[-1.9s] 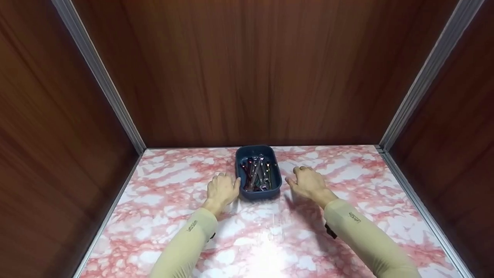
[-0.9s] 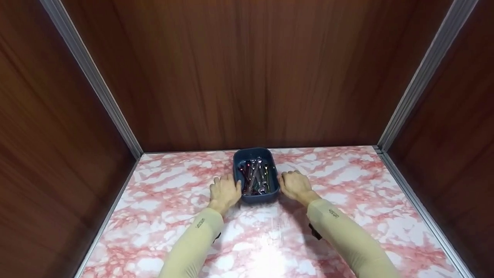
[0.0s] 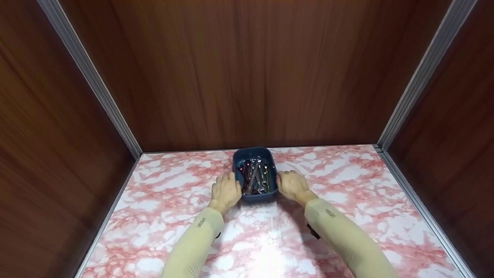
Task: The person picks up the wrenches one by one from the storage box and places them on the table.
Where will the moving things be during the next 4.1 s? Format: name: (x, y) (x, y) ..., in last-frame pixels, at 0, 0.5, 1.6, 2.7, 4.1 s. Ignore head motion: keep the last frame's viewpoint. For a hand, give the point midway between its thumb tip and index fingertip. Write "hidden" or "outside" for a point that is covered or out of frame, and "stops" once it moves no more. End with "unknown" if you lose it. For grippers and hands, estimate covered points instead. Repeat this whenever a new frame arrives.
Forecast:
dark blue storage box: (255, 175) (257, 176) (258, 181) (260, 185) (260, 185)
left hand: (240, 177) (240, 177) (241, 184) (242, 187) (242, 188)
right hand: (283, 176) (283, 178) (286, 185) (287, 185) (273, 175)

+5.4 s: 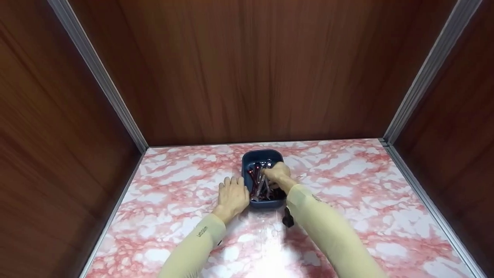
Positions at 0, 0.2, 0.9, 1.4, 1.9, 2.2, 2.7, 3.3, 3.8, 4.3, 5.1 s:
long silver combination wrench: (262, 182) (262, 182) (262, 179) (262, 178) (263, 178) (264, 176) (266, 170) (270, 168) (276, 166) (285, 167) (301, 171)
right hand: (269, 171) (270, 171) (270, 170) (269, 171) (269, 170) (269, 170) (272, 164) (274, 160) (279, 157) (288, 157) (302, 161)

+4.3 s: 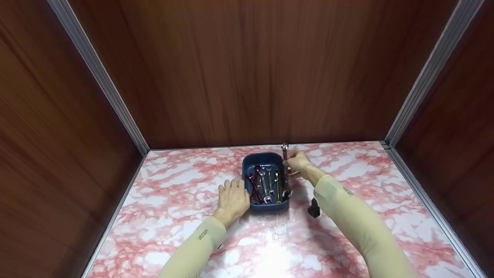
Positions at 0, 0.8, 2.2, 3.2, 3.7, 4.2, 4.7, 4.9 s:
long silver combination wrench: (286, 170) (301, 174) (312, 189) stops
right hand: (288, 160) (303, 164) (315, 178) (317, 182) (316, 182) (317, 178) (314, 174) (311, 172)

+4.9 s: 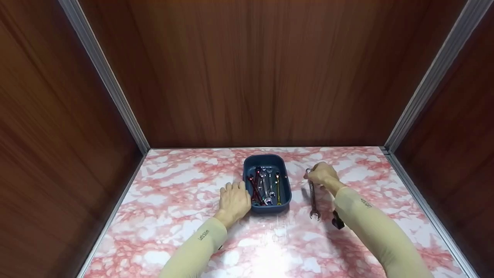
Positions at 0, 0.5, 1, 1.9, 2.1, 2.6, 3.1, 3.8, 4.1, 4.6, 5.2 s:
right hand: (311, 175) (305, 169) (296, 166) (281, 165) (276, 166) (269, 170) (267, 174) (269, 178) (268, 179) stops

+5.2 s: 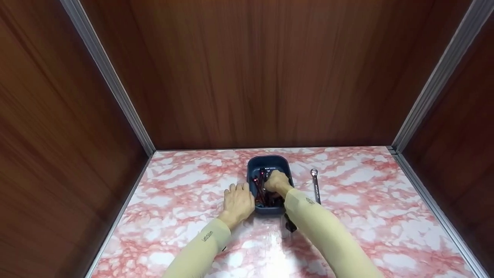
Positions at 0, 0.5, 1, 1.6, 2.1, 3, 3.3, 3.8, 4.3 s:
short silver open-end wrench: (267, 186) (267, 184) (270, 183) (276, 179) (285, 176) (295, 175) (301, 178) (310, 182) (317, 185)
right hand: (273, 183) (271, 181) (273, 177) (278, 173) (286, 170) (298, 171) (302, 174) (311, 178) (319, 181)

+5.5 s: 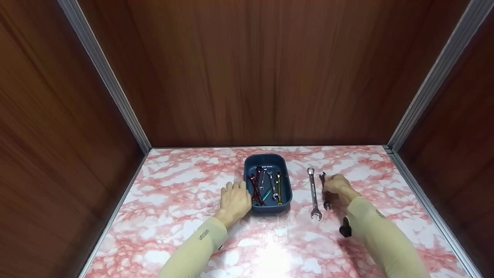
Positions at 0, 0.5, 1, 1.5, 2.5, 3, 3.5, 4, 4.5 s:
right hand: (329, 186) (330, 187) (331, 188) (330, 185) (322, 175) (317, 172) (309, 168) (301, 167) (292, 166)

